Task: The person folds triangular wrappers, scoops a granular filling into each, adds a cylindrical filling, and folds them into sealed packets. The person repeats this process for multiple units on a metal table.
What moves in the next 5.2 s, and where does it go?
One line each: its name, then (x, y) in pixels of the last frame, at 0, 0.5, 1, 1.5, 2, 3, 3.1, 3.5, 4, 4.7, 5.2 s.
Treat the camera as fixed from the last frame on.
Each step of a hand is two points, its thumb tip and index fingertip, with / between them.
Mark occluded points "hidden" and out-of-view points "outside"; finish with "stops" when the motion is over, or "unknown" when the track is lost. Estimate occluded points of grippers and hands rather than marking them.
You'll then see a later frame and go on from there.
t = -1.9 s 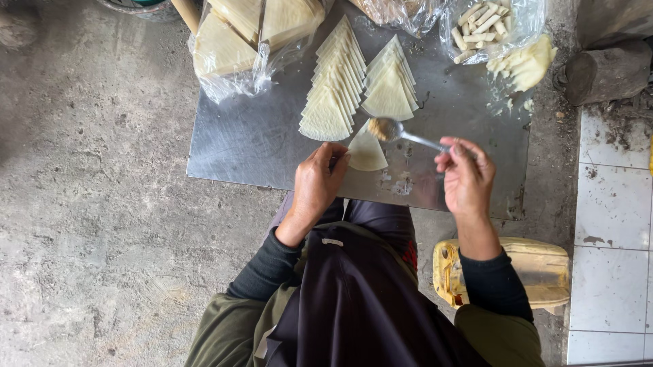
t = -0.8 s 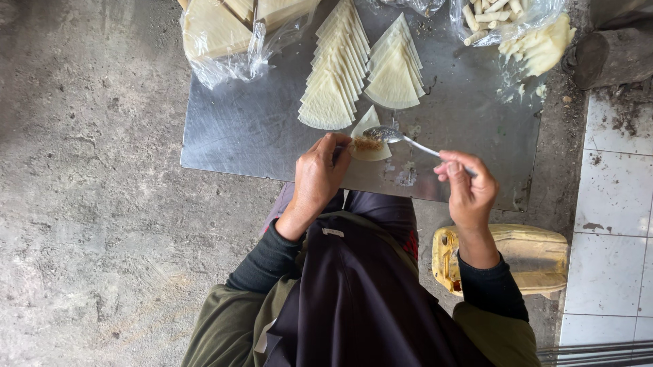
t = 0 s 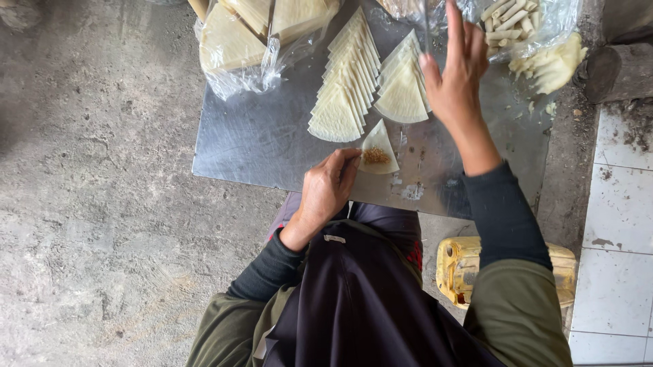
triangular pastry wrapper: (377, 152) (380, 146) (380, 146) (381, 145) (382, 142) (378, 135) (377, 134) (377, 137) stops
left hand: (357, 159)/(355, 151) (362, 158)/(365, 146) (368, 160)/(369, 148) (363, 172)/(384, 153) (364, 172)/(385, 152) (364, 153)/(367, 137) (363, 154)/(367, 139) (362, 163)/(369, 155) (375, 167)/(373, 148) (359, 163)/(375, 147) (373, 146)/(369, 140)
right hand: (428, 56)/(454, 16) (399, 170)/(404, 159) (396, 169)/(401, 162) (396, 172)/(407, 161) (393, 169)/(400, 159) (381, 157)/(386, 148) (379, 156)/(383, 147) (382, 169)/(380, 157) (382, 161)/(381, 153) stops

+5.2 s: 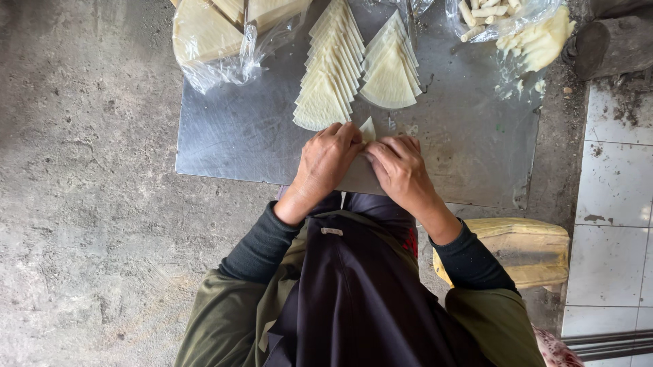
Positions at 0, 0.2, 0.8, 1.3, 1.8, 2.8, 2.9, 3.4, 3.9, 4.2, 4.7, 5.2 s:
triangular pastry wrapper: (366, 136) (365, 135) (367, 134) (368, 133) (370, 131) (369, 148) (369, 149) (369, 131) (371, 125) outside hidden hidden
left hand: (358, 144)/(354, 137) (352, 151)/(356, 144) (358, 148)/(355, 134) (362, 145)/(358, 137) (358, 140)/(359, 135) (352, 157)/(359, 147) (348, 162)/(361, 141) (339, 142)/(340, 122) (304, 121)/(295, 102) (303, 116)/(291, 101) (302, 106)/(295, 103) (299, 106)/(297, 99)
right hand: (369, 154)/(370, 146) (369, 155)/(368, 149) (366, 152)/(368, 148) (369, 150)/(371, 143) (371, 146)/(372, 137) (372, 159)/(375, 150) (371, 166)/(374, 148) (362, 148)/(374, 108) (376, 129)/(378, 122) outside (317, 139)/(318, 112) (337, 96)/(337, 92)

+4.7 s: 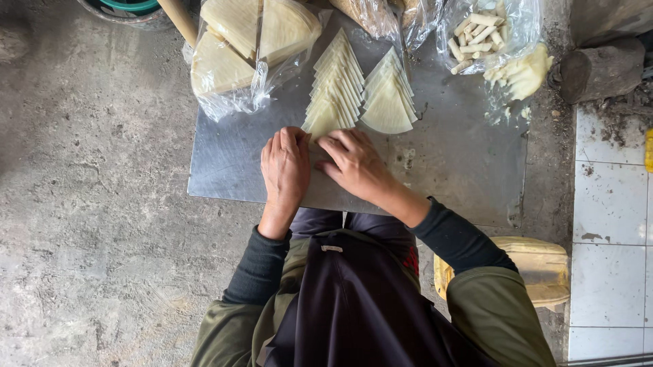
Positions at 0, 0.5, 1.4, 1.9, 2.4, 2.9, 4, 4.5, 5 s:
metal spoon: (403, 47) (403, 47) (403, 47) (403, 47) (406, 16) (414, 2) (433, 65) (399, 168) (394, 174)
triangular pastry wrapper: (324, 124) (331, 125) (363, 153) (365, 164) stops
left hand: (305, 135)/(299, 133) (302, 135)/(301, 129) (342, 162)/(336, 151) (345, 172)/(338, 164) (347, 172)/(342, 164) (344, 172)/(339, 165) stops
right hand: (319, 165)/(320, 141) (338, 126)/(337, 123) (357, 179)/(355, 169) (408, 119)/(420, 102) (410, 40)/(419, 24) (421, 7)/(421, 2) (475, 79)/(471, 77) (433, 179)/(425, 174) (427, 199)/(425, 189)

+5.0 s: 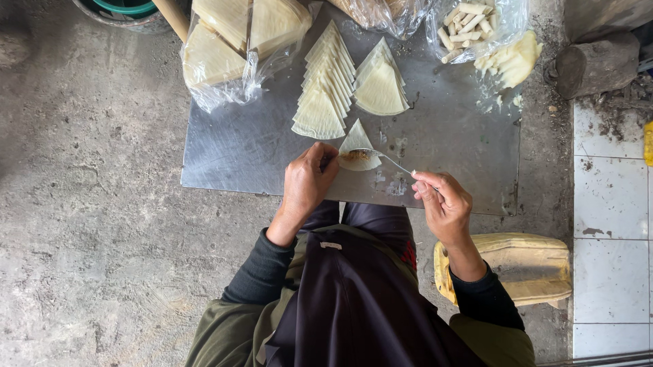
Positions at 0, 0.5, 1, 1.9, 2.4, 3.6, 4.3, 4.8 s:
metal spoon: (386, 157) (432, 66) (405, 43) stops
left hand: (335, 158)/(331, 153) (337, 155)/(334, 151) (337, 156)/(336, 146) (354, 158)/(352, 142) (350, 164)/(357, 152) (349, 171)/(358, 157) (354, 153)/(352, 147) (350, 163)/(349, 157)
right hand: (420, 183)/(418, 173) (459, 106)/(457, 94) (402, 113)/(404, 95) (372, 162)/(371, 149) (368, 169)/(364, 160) (369, 167)/(368, 161) (361, 170)/(361, 163) (362, 171)/(365, 155)

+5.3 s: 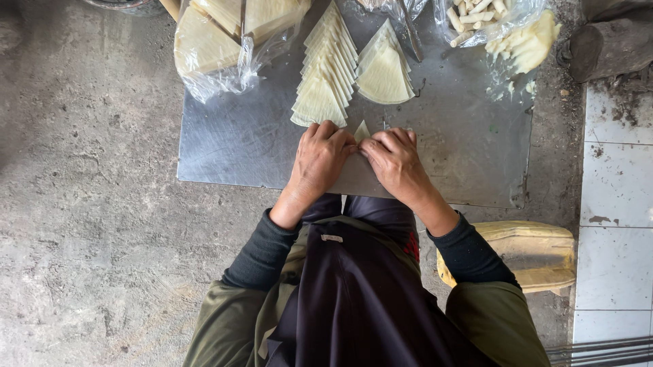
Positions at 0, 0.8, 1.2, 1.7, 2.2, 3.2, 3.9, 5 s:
triangular pastry wrapper: hidden hidden hidden (317, 106) (317, 106) (317, 106) (343, 81) (363, 129)
left hand: (354, 147)/(351, 141) (353, 143)/(348, 141) (352, 145)/(350, 134) (344, 148)/(352, 131) (344, 140)/(348, 121) (295, 116)/(287, 111) (308, 109)/(304, 99) (341, 135)/(335, 125)
right hand: (363, 152)/(363, 146) (367, 147)/(366, 139) (369, 144)/(365, 135) (361, 160)/(366, 134) (367, 142)/(369, 113) (430, 25)/(444, 9) (351, 73)/(349, 71) (386, 103)/(392, 92)

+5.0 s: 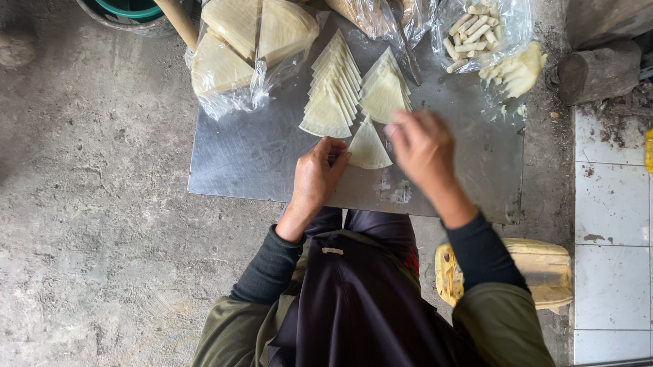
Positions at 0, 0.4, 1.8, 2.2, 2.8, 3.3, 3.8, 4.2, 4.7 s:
metal spoon: (407, 51) (407, 38) (402, 4) (426, 9) (414, 113) (390, 161) (434, 106) (405, 47) (406, 52)
right hand: (390, 125)/(395, 115) (414, 60)/(425, 50) (399, 22)/(402, 16) (450, 19)/(445, 14) (464, 127)/(456, 121) (422, 190)/(421, 181) (463, 148)/(460, 136) (416, 79)/(425, 46) (386, 175)/(385, 162)

